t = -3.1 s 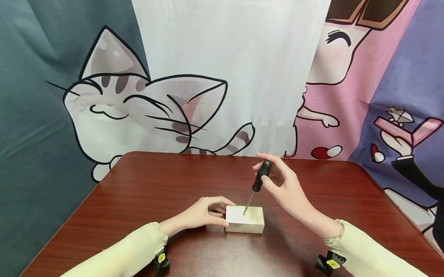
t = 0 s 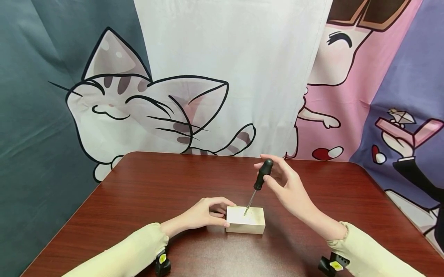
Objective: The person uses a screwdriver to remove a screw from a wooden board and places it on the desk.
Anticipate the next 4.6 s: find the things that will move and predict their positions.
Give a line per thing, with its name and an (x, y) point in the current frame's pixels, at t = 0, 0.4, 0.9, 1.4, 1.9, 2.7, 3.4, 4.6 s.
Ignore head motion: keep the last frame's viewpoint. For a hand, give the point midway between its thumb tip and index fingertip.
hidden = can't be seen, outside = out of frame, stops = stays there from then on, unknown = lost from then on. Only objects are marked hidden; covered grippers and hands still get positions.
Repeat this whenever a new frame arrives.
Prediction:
black-handled screwdriver: (259, 184) (259, 184) (260, 184) (262, 184) (263, 181) (282, 184) (298, 200) (303, 215)
right hand: (261, 167) (260, 168) (263, 169) (265, 169) (270, 172) (295, 190) (312, 207) (314, 222)

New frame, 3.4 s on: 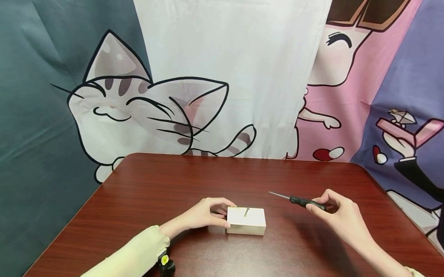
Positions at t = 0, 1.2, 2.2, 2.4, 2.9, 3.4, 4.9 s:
black-handled screwdriver: (298, 201) (304, 216) (302, 224) stops
right hand: (312, 208) (315, 223) (310, 237) stops

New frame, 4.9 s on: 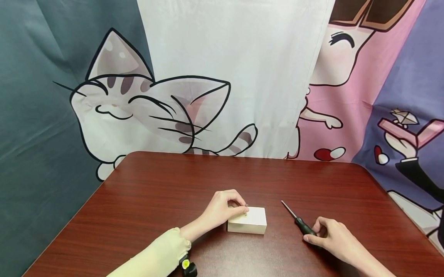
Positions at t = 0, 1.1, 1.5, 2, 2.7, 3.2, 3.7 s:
small metal screw: (246, 206) (232, 201) (229, 202) (226, 202) (215, 203) (209, 205) (201, 206)
left hand: (247, 211) (233, 205) (229, 207) (226, 206) (213, 207) (206, 208) (199, 209)

